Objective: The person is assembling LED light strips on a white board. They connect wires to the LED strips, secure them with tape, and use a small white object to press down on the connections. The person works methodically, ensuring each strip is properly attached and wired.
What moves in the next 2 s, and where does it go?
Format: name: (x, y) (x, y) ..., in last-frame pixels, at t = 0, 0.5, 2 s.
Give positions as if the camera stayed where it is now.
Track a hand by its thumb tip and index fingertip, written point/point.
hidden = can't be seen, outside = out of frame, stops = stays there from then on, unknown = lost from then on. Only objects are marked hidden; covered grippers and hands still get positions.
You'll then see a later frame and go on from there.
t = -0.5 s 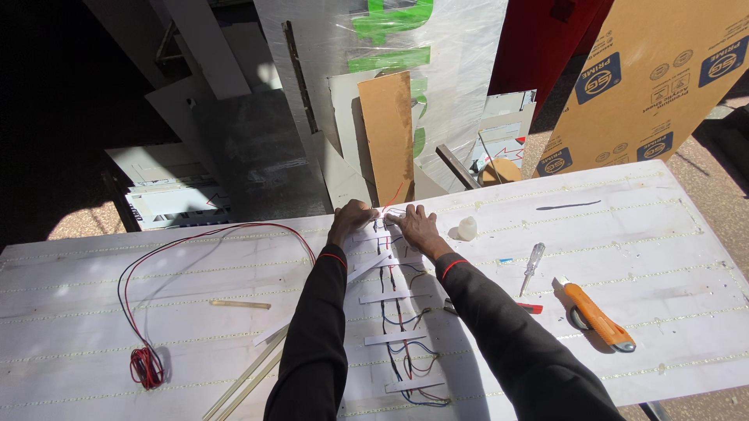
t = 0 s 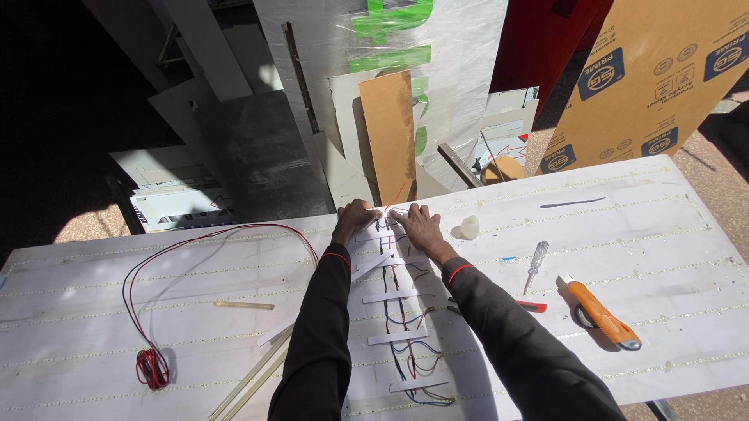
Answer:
left hand: (389, 222)/(377, 227) (390, 219)/(378, 227) (377, 215)/(374, 210)
right hand: (403, 222)/(385, 216) (409, 223)/(392, 206) (474, 241)/(506, 220)

